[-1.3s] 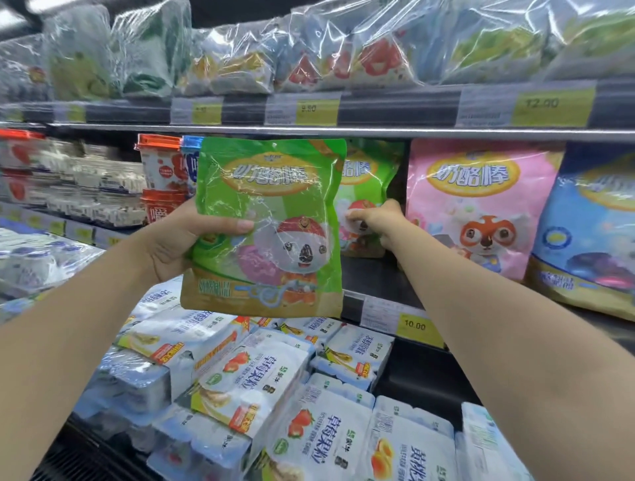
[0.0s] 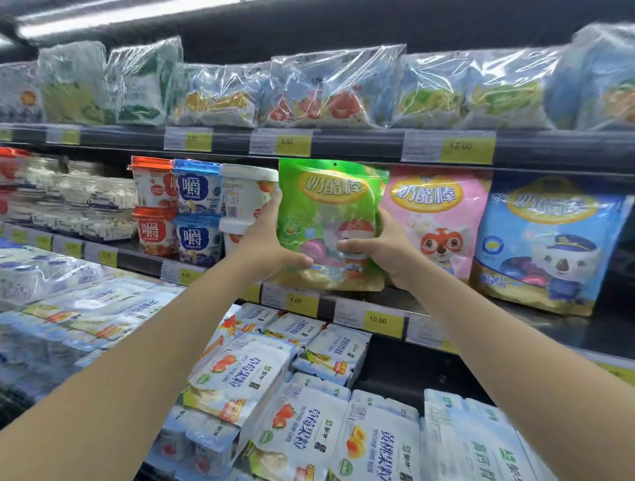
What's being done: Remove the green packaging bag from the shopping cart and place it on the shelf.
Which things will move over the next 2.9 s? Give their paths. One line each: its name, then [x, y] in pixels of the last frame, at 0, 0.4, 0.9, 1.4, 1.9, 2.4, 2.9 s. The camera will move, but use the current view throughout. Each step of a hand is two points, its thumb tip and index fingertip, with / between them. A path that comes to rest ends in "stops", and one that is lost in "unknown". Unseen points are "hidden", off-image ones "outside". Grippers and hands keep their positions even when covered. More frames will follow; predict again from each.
left hand: [318, 262]/[281, 186] [314, 259]/[281, 193] [318, 263]/[282, 198] [318, 273]/[286, 204] [316, 264]/[286, 197] [313, 252]/[281, 211] [302, 225]/[281, 208]
right hand: [335, 248]/[352, 217] [325, 240]/[349, 216] [329, 239]/[350, 226] [326, 253]/[350, 237] [332, 253]/[349, 226] [327, 254]/[361, 241] [335, 241]/[354, 237]

